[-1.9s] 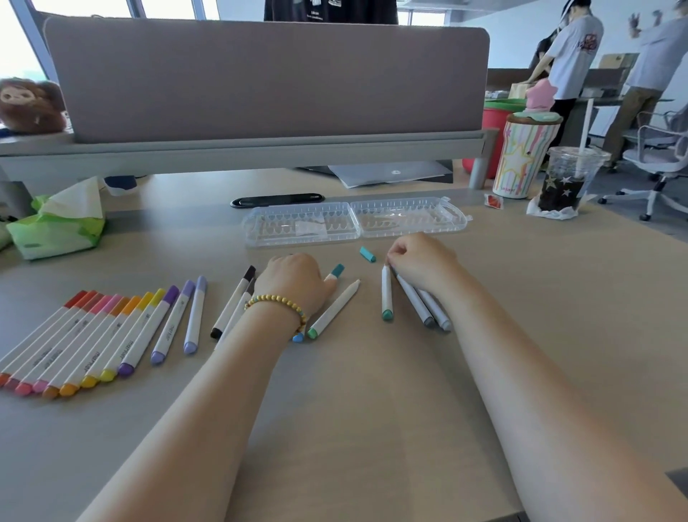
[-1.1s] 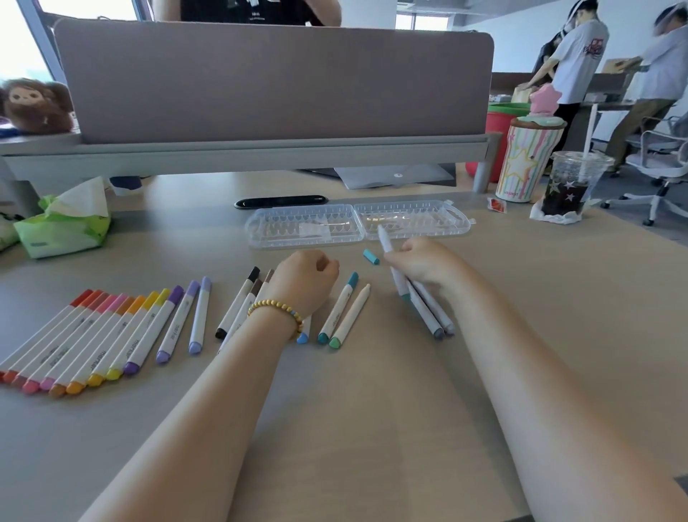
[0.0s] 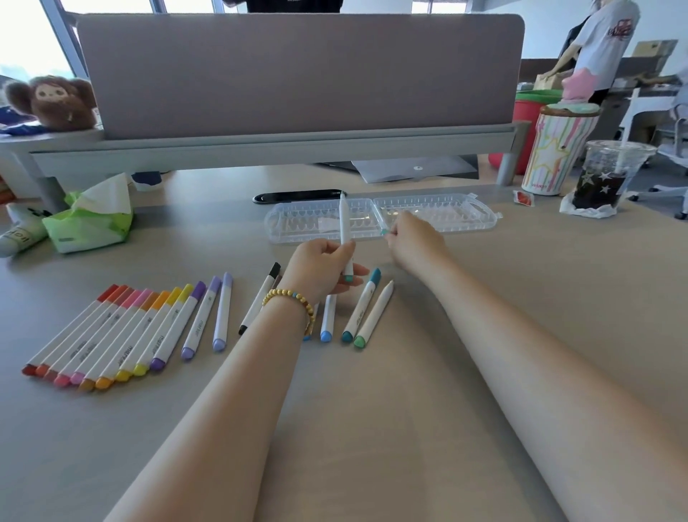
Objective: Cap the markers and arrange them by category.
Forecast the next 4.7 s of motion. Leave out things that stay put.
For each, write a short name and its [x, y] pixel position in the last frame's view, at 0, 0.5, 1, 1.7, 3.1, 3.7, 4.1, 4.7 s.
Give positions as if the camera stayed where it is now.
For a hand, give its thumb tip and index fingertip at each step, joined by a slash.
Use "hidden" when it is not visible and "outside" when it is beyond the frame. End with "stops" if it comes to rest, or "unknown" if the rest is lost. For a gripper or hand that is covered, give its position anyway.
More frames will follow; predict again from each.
teal-green marker: [345, 238] [375, 240] [381, 251] [385, 243] hidden hidden hidden hidden
teal marker cap: [385, 228] [432, 227] [422, 226] [406, 225] [373, 267] stops
light green marker: [375, 314] [375, 314] [375, 314] [375, 314] [383, 300] [389, 272] [398, 287] [401, 290]
light green marker cap: hidden [435, 248] [435, 248] [435, 248] [430, 248] [446, 218] [441, 242] [420, 251]
left hand: [352, 236]/[353, 251] [373, 238]/[382, 262] [375, 249]/[389, 260] [381, 239]/[389, 259] [396, 290]/[373, 276] [389, 249]/[389, 258] [407, 278]/[407, 279] [408, 277]/[414, 282]
right hand: [387, 233]/[390, 236] [439, 218]/[428, 223] [432, 219]/[417, 219] [418, 216]/[397, 207] [431, 247]/[439, 251] [439, 225]/[429, 221] [438, 233]/[432, 230] [417, 237]/[411, 238]

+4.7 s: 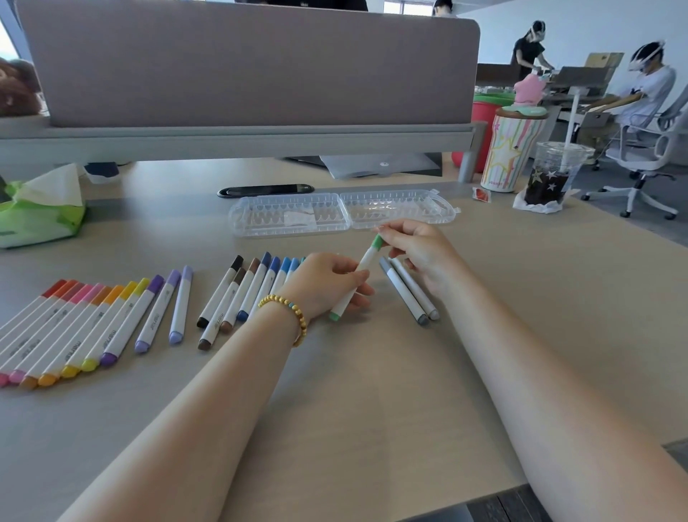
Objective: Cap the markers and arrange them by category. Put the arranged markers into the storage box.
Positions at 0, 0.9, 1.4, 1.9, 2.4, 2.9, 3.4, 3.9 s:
light green marker: [357, 278] [341, 290] [321, 296] stops
light green marker cap: [378, 242] [351, 243] [343, 252] [336, 261] stops
red marker: [21, 317] [21, 317] [21, 317] [18, 321] [15, 325] outside outside [166, 220]
orange-red marker: [29, 322] [29, 322] [29, 322] [29, 322] [29, 322] [29, 322] [43, 318] [233, 207]
left hand: [367, 267]/[373, 272] [247, 250]/[243, 254] [267, 273]/[256, 286] [36, 290]/[54, 286] [41, 300]/[16, 317] outside outside [176, 198]/[173, 216]
right hand: [377, 229]/[371, 230] [338, 240]/[347, 245] [333, 248]/[345, 244] [171, 266]/[174, 267] [89, 270]/[96, 273] outside/[54, 287] [22, 306]/[68, 294] [229, 203]/[236, 220]

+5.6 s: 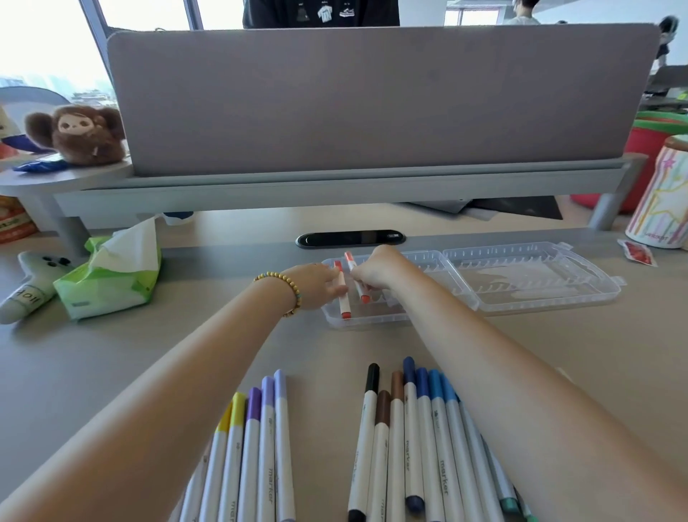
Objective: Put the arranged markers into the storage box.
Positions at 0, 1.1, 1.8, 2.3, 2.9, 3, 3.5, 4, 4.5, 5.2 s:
orange-red marker: [358, 278] [351, 292] stops
dusty pink marker: outside outside outside outside outside outside [233, 364] [350, 280] [367, 294] [365, 292]
coral pink marker: outside outside outside outside [123, 509] [129, 497] [353, 333] [409, 275] [404, 274] [394, 278]
left hand: [340, 290]/[336, 274] [309, 284]/[303, 273] [133, 417]/[119, 432] [134, 416]/[78, 481] [83, 397]/[48, 445] [82, 399]/[61, 438] [264, 297]/[254, 332] [350, 265]/[341, 282] [361, 262]/[350, 277] [354, 289]/[358, 270]
right hand: [358, 275]/[365, 280] [344, 279]/[341, 271] [223, 403]/[219, 397] [186, 426]/[185, 414] [135, 457]/[168, 415] [129, 452]/[177, 403] [353, 313]/[350, 325] [405, 266]/[403, 277] [397, 263]/[398, 275] [388, 266]/[397, 277]

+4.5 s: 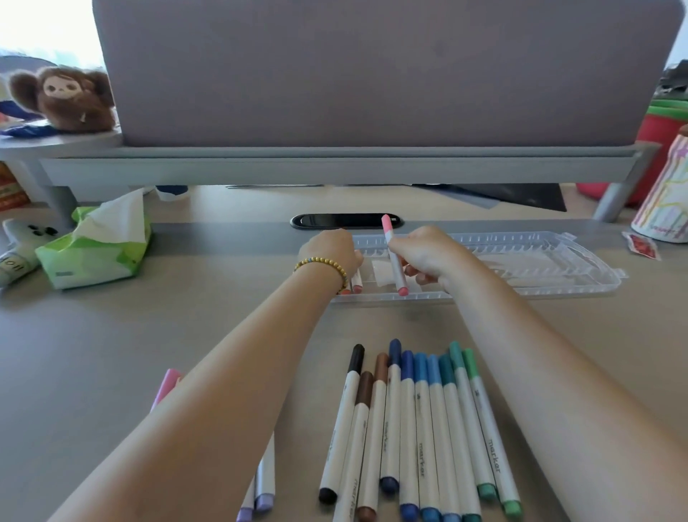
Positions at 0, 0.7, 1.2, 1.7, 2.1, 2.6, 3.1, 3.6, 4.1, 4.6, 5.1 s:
coral pink marker: [394, 255] [384, 259] [363, 266] stops
light pink marker: [167, 390] [167, 390] [167, 390] [167, 390] [167, 390] [167, 390] [120, 416] [120, 397] [253, 294] [361, 255] [375, 277]
ochre marker: [136, 502] [136, 502] [136, 502] [136, 502] [136, 502] [136, 502] [135, 496] [151, 456] [348, 296] [420, 242] [418, 241]
left hand: [353, 243]/[341, 258] [344, 270]/[350, 251] [341, 269]/[341, 253] [338, 277]/[336, 253] [271, 267]/[269, 254] [152, 381]/[130, 395] [126, 390]/[63, 445] [109, 381]/[89, 409] [254, 274]/[255, 302] [359, 241]/[355, 254] [379, 247]/[362, 245]
right hand: [389, 244]/[390, 257] [381, 247]/[389, 259] [364, 252]/[369, 269] [354, 264]/[350, 255] [347, 255]/[342, 264] [223, 371]/[215, 369] [142, 426]/[174, 408] [153, 400]/[192, 399] [341, 277]/[345, 296] [418, 234]/[418, 249] [412, 234]/[413, 250]

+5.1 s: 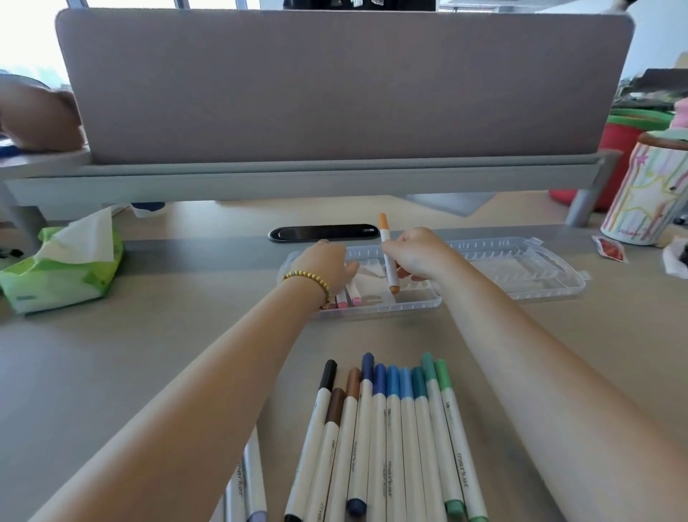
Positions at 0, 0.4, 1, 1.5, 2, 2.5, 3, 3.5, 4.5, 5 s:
ochre marker: [389, 253] [385, 256] [370, 269] [360, 277] stops
orange marker: [149, 508] [149, 508] [149, 508] [149, 508] [149, 508] [149, 508] [149, 508] [82, 493] [301, 305] [369, 261]
golden yellow marker: [167, 510] [167, 510] [167, 510] [167, 510] [167, 510] [167, 510] [167, 510] [178, 489] [381, 315] [419, 265]
left hand: [355, 259]/[340, 257] [351, 268]/[340, 261] [342, 276]/[329, 258] [336, 277]/[324, 259] [330, 286]/[325, 258] [260, 273]/[264, 264] [172, 398]/[148, 417] [133, 430]/[76, 470] [307, 276]/[300, 307] [365, 253]/[364, 263]
right hand: [385, 245]/[386, 261] [378, 247]/[380, 263] [365, 261]/[376, 268] [355, 255]/[371, 264] [358, 271]/[349, 259] [340, 272]/[325, 262] [234, 371]/[227, 362] [164, 439]/[190, 424] [372, 298]/[375, 298] [414, 254]/[441, 259]

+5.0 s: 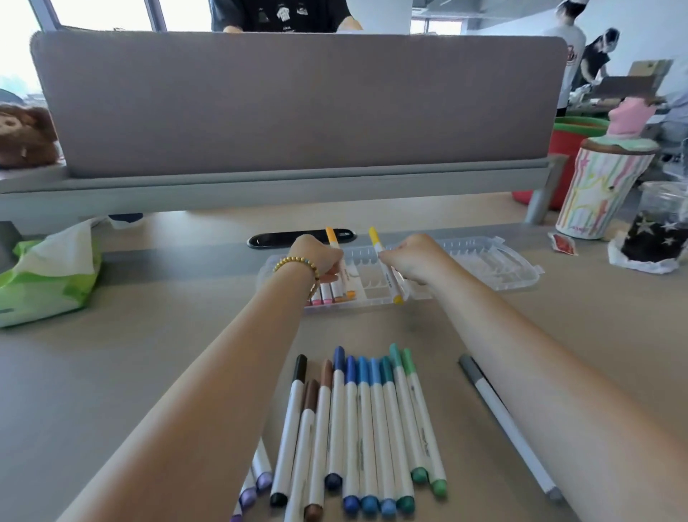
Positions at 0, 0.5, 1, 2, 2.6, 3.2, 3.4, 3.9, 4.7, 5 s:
orange marker: [341, 263] [340, 276] [346, 279] [343, 278] [343, 278] [338, 282] stops
golden yellow marker: [386, 265] [373, 264] [376, 266] [354, 274] [352, 275] [348, 282] stops
lemon yellow marker: [192, 468] [192, 468] [192, 468] [192, 468] [192, 468] [192, 468] [192, 468] [199, 457] [120, 470] [150, 429]
purple marker: [211, 469] [211, 469] [211, 469] [211, 469] [211, 469] [211, 469] [211, 469] [211, 469] [207, 447] [218, 416]
left hand: [338, 256]/[337, 265] [339, 257]/[332, 268] [339, 257]/[337, 251] [338, 275]/[326, 254] [330, 292]/[337, 263] [266, 276]/[266, 270] [211, 313]/[209, 310] [201, 411]/[169, 451] [149, 423]/[106, 455] [174, 399]/[146, 432]
right hand: [383, 255]/[405, 258] [368, 253]/[384, 261] [372, 256]/[381, 263] [350, 267]/[358, 277] [348, 269]/[339, 259] [358, 270]/[343, 256] [311, 295]/[293, 281] [274, 384]/[254, 380] [209, 437]/[237, 383] [219, 408]/[237, 427]

